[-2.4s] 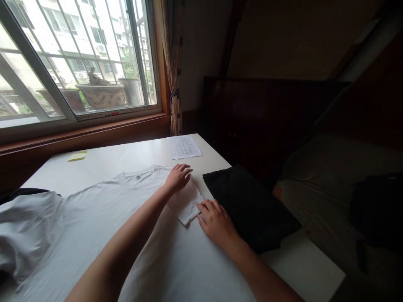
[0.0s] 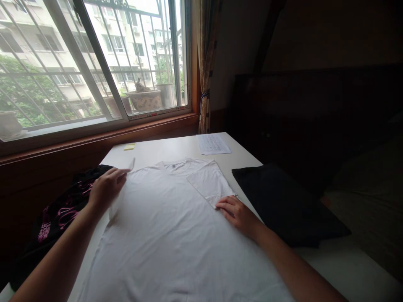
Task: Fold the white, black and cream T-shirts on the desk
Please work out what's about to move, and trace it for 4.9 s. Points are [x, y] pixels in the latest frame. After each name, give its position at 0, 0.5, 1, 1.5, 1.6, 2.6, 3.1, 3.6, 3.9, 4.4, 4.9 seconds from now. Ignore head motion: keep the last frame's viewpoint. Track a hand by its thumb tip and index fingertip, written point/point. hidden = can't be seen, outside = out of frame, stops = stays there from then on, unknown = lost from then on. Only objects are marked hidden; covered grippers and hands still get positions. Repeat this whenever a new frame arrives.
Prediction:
white T-shirt: [174, 228] [177, 227] [176, 230] [172, 232] [170, 232] [167, 229] [167, 228] [168, 228] [167, 227] [167, 228] [167, 238]
left hand: [126, 176]/[129, 172] [147, 202]/[149, 191] [118, 224]/[120, 208] [110, 219]/[113, 215] [110, 220]/[112, 220] [106, 224]/[109, 225] [111, 220]/[111, 222] [113, 218]/[112, 221] stops
right hand: [224, 210]/[215, 207] [224, 210]/[215, 207] [200, 200]/[195, 197] [154, 187]/[152, 180] [149, 184]/[146, 179] [134, 174]/[129, 175] [135, 178]/[133, 173] [147, 177]/[145, 169] [148, 178]/[146, 168] [161, 183]/[157, 170] [136, 229]/[129, 220]

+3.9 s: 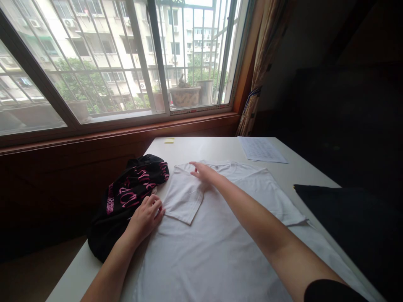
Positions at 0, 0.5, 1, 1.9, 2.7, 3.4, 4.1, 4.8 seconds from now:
white T-shirt: [215, 233] [216, 234] [219, 247] [222, 253] [220, 254] [221, 212] [225, 224] [225, 238]
left hand: [164, 209]/[161, 211] [164, 208]/[162, 210] [164, 208]/[161, 210] [164, 208]/[161, 210] [180, 202]/[184, 191] [185, 171]/[182, 165] [185, 171]/[181, 164] [200, 194]/[202, 183]
right hand: [192, 175]/[190, 164] [206, 183]/[202, 168] [188, 227]/[180, 215] [191, 225]/[192, 224] [192, 237]/[186, 225] [194, 237]/[186, 224] [214, 277]/[198, 245] [281, 224]/[269, 205]

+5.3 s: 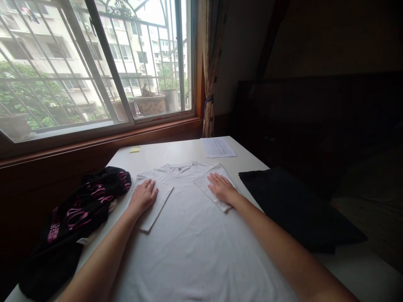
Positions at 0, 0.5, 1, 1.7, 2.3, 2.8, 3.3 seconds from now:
white T-shirt: [184, 233] [186, 229] [184, 230] [190, 243] [190, 244] [184, 251] [184, 241]
left hand: [156, 190]/[155, 182] [157, 184]/[153, 177] [157, 184]/[153, 176] [152, 188]/[156, 184] [212, 261]/[223, 258] outside outside/[271, 290]
right hand: [209, 186]/[208, 177] [208, 180]/[208, 172] [215, 185]/[216, 177] [294, 278]/[280, 240] [281, 295]/[263, 270] [236, 247]/[229, 246] [239, 184]/[235, 182]

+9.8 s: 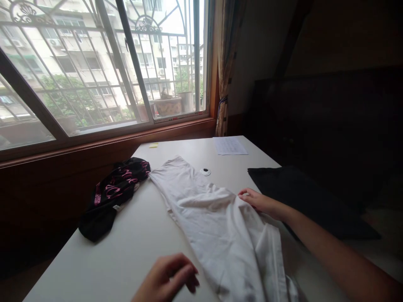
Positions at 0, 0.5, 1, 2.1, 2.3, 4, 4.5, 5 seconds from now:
white T-shirt: [214, 220] [214, 217] [224, 203] [199, 206] [200, 206] [196, 209] stops
left hand: [190, 266]/[194, 277] [156, 175]/[153, 173] [156, 182]/[152, 178] [129, 232]/[124, 224] [129, 232]/[122, 224] unknown
right hand: [241, 197]/[239, 198] [273, 239]/[262, 218] [280, 183]/[279, 177] [252, 165]/[254, 167] [256, 165]/[258, 166] [271, 181]/[273, 170] [279, 184]/[276, 170] [284, 196]/[277, 181]

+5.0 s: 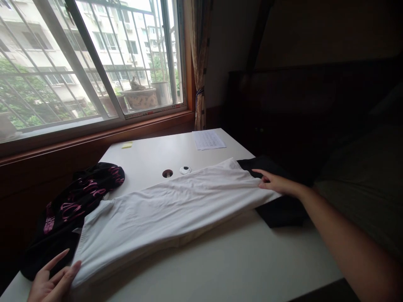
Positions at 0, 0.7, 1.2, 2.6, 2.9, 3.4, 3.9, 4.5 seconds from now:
white T-shirt: [178, 211] [183, 208] [184, 200] [184, 206] [184, 207] [188, 212] [184, 224] [187, 235]
right hand: [259, 186]/[252, 172] [199, 225]/[197, 220] [182, 218]/[182, 222] [178, 241]/[174, 247] [175, 255]/[172, 247] [193, 250]/[188, 255] [189, 271]/[185, 276] [162, 228]/[156, 212]

